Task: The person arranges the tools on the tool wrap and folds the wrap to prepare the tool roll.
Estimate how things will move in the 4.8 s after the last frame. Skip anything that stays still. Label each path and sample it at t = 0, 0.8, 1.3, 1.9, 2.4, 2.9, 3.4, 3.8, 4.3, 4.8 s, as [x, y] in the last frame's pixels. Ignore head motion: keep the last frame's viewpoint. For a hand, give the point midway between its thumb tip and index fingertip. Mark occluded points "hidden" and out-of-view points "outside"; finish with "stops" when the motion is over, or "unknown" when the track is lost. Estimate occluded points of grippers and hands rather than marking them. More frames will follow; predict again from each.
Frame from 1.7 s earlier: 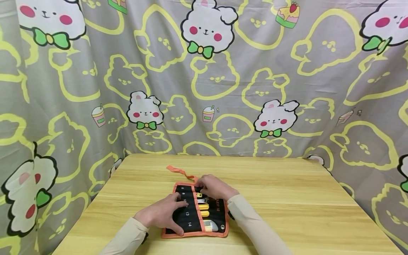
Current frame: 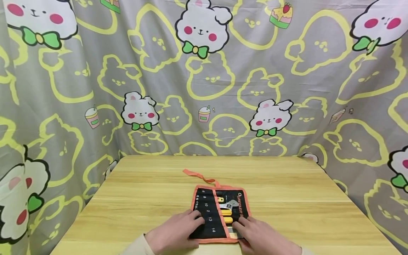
black tool roll with orange trim: [220, 214] [221, 210] [221, 211] [221, 208] [221, 206] [220, 206] [219, 216] [219, 227] [220, 225] [222, 219]
left hand: [204, 238] [198, 230] [204, 217] [202, 213] [203, 219] [203, 219] [199, 230] [199, 238] [200, 224] [202, 216]
right hand: [236, 240] [239, 233] [236, 217] [237, 215] [238, 218] [238, 217] [240, 227] [239, 239] [236, 223] [238, 213]

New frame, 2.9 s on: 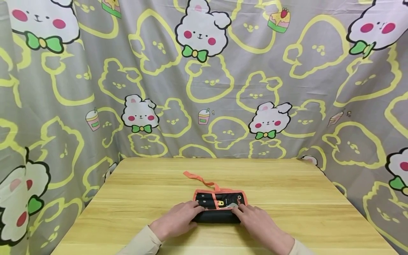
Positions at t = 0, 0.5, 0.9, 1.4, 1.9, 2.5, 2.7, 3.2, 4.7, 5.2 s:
black tool roll with orange trim: [219, 208] [218, 218] [218, 229] [219, 227] [221, 221] [218, 217] [219, 216] [218, 216] [219, 214] [215, 208]
left hand: [202, 221] [198, 232] [198, 240] [199, 226] [201, 218] [202, 224] [203, 223] [201, 223] [201, 214] [196, 208]
right hand: [237, 219] [239, 229] [238, 241] [235, 225] [238, 215] [236, 214] [234, 218] [236, 221] [233, 219] [229, 212]

